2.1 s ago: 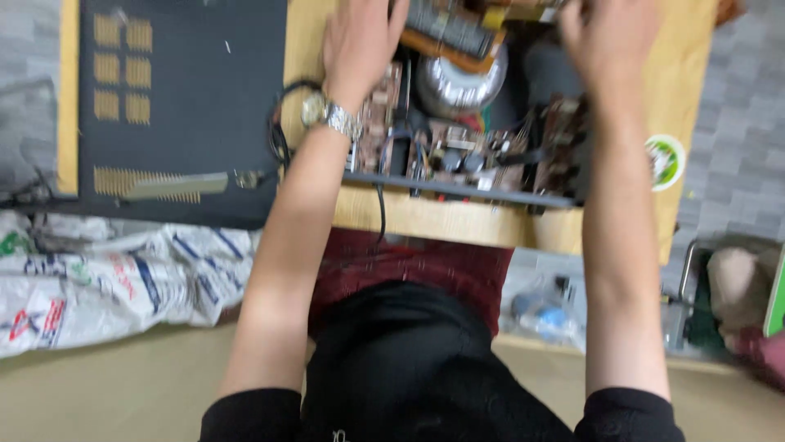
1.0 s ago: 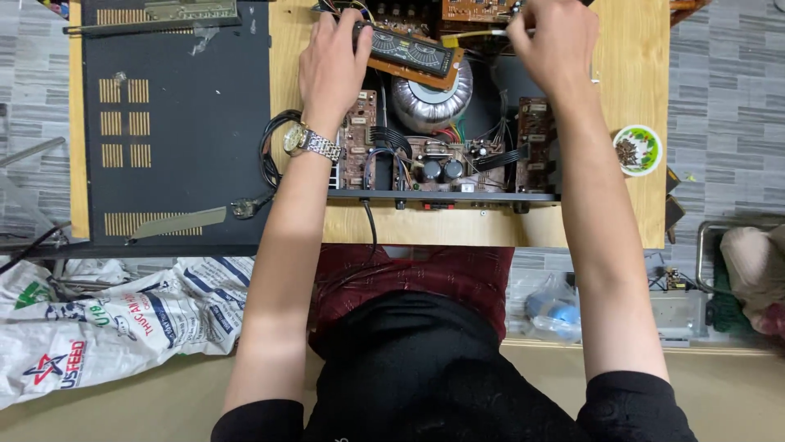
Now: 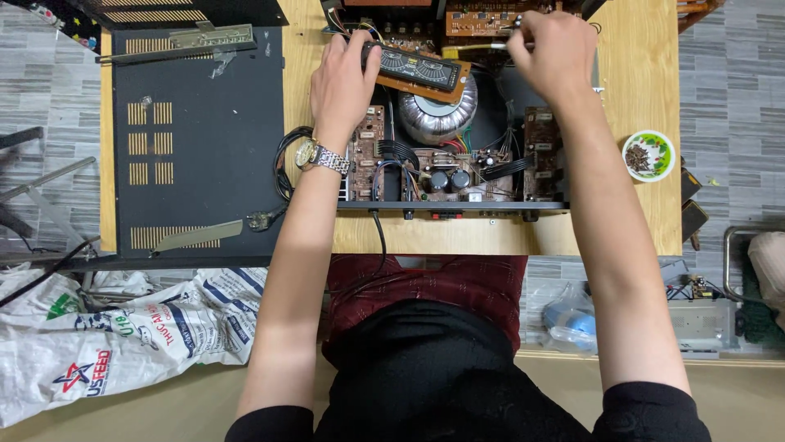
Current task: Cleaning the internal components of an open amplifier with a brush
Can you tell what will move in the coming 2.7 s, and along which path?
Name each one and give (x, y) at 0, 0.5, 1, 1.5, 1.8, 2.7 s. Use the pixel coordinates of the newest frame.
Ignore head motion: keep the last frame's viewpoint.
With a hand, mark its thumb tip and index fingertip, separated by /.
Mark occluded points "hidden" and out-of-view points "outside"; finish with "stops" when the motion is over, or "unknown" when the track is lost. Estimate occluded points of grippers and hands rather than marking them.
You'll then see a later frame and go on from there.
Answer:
white-handled brush with yellow bristles: (497, 47) (503, 48) (493, 47) outside (749, 86) (657, 197)
right hand: (519, 36)/(528, 49) (524, 30)/(532, 42) (512, 30)/(520, 48) (542, 16)/(566, 31) (720, 95)/(720, 121) (653, 200)/(648, 220)

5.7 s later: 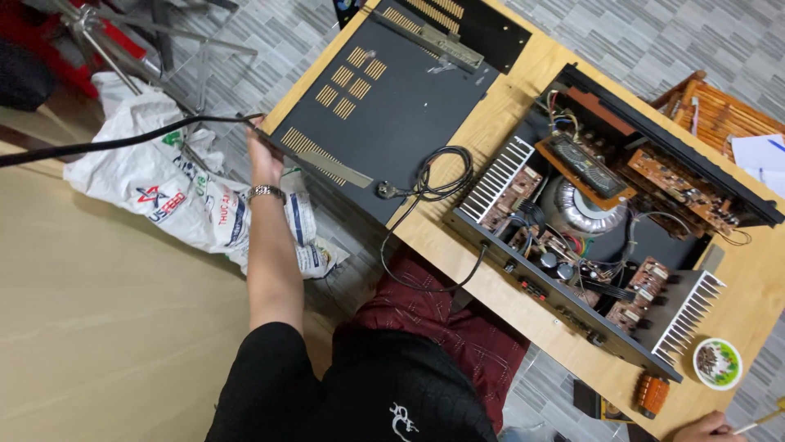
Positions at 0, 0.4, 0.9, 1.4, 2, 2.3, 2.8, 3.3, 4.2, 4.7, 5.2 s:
white-handled brush with yellow bristles: hidden (749, 427) (752, 431) (749, 441) (743, 440) (759, 429) outside (721, 271) (632, 157) (595, 154) (593, 148)
light wooden table: (535, 196) (536, 187) (531, 182) (532, 193) (530, 187) (530, 180) stops
left hand: (255, 116)/(264, 112) (266, 118)/(265, 110) (273, 118)/(270, 107) (272, 124)/(268, 115) (256, 138)/(257, 134) (229, 165)/(259, 159) (245, 167)/(285, 173) (480, 100)/(488, 104) (564, 131)/(547, 128) (568, 138)/(547, 130) (568, 141)/(549, 131)

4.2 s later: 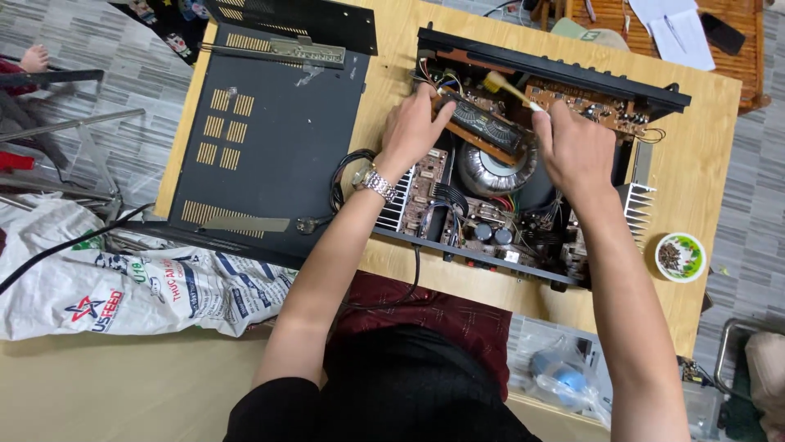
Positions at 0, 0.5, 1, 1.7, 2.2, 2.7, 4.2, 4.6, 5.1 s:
white-handled brush with yellow bristles: (531, 104) (495, 114) (491, 110) (505, 91) (513, 67) (518, 71) (487, 86) (472, 94) (475, 95)
left hand: (454, 106)/(438, 106) (460, 113)/(438, 108) (461, 115)/(441, 108) (463, 113)/(439, 103) (460, 108)/(436, 91) (461, 109)/(437, 91) (459, 108)/(434, 78) stops
right hand: (536, 114)/(555, 128) (506, 119)/(521, 119) (502, 114)/(519, 114) (520, 107)/(516, 99) (535, 63)/(518, 63) (542, 62)/(520, 65) (502, 80)/(486, 82) (483, 93)/(478, 92) (482, 93)/(476, 95)

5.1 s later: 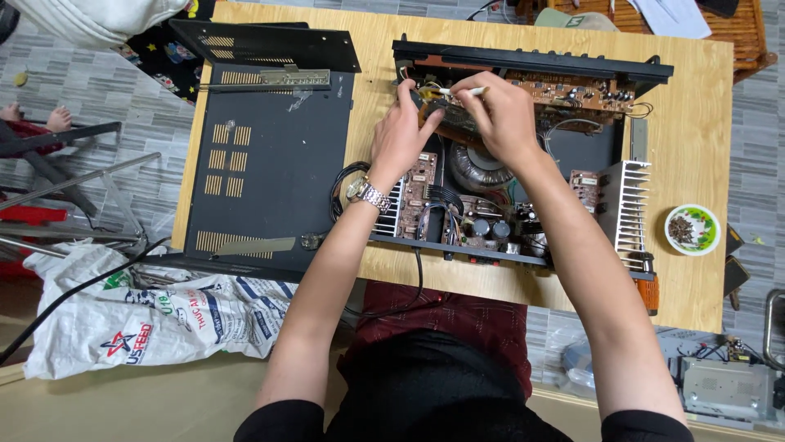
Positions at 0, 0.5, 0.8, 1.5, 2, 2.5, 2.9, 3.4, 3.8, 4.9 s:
white-handled brush with yellow bristles: (451, 92) (447, 101) (456, 92) (455, 94) (473, 88) (463, 91) (471, 92) stops
left hand: (442, 109)/(414, 83) (441, 109)/(413, 84) (443, 109)/(413, 84) (440, 110)/(414, 86) (440, 108)/(416, 90) (440, 108)/(420, 96) (445, 113)/(422, 96) (448, 111)/(420, 93) (449, 112)/(420, 93) (455, 127)/(434, 87)
right hand: (458, 89)/(453, 92) (455, 96)/(450, 97) (464, 86)/(461, 92) (468, 85)/(454, 93) (505, 63)/(481, 79) (477, 75)/(469, 79) (481, 73)/(474, 83) stops

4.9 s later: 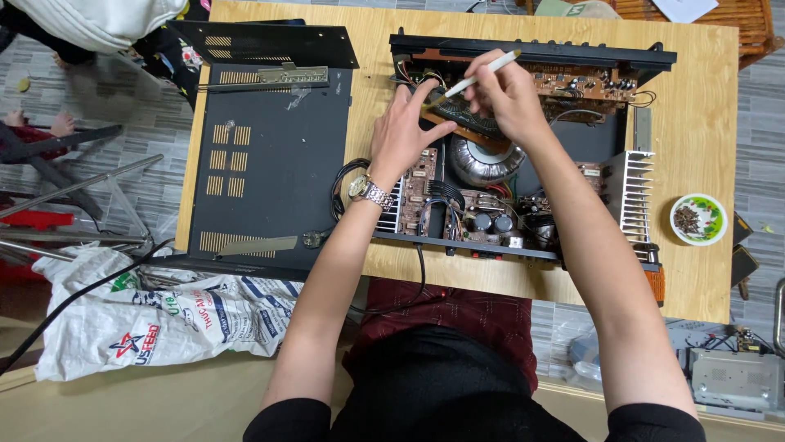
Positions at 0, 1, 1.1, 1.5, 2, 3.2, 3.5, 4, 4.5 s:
white-handled brush with yellow bristles: (470, 81) (495, 59) (497, 52) (525, 71) (508, 91) (522, 89) (551, 75) (557, 75) (545, 80)
left hand: (455, 122)/(434, 82) (453, 116)/(430, 83) (450, 110)/(429, 85) (442, 104)/(430, 86) (439, 102)/(430, 89) (425, 103)/(426, 89) stops
right hand: (483, 65)/(472, 72) (533, 33)/(498, 50) (529, 33)/(500, 47) (530, 60)/(522, 66) (512, 79)/(504, 87) (513, 80)/(517, 100) (538, 66)/(527, 89) (556, 60)/(541, 90) (536, 69)/(529, 102)

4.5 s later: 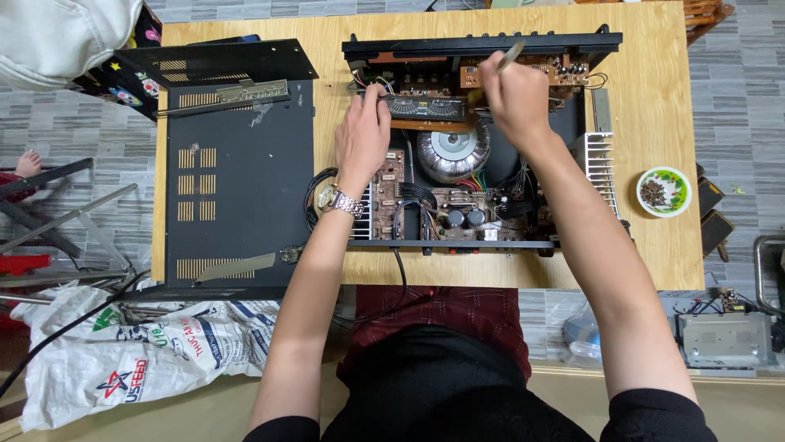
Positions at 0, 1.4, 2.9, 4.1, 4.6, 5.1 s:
white-handled brush with yellow bristles: (497, 70) (486, 79) (457, 87) (425, 125) (437, 114) (469, 70)
display panel on orange circuit board: (426, 112) (430, 112) (423, 107) (405, 107) (405, 107) (429, 108)
right hand: (486, 61)/(485, 93) (472, 74)/(478, 76) (447, 83)/(447, 84) (416, 115)/(429, 113) (427, 110)/(429, 105) (466, 66)/(463, 71)

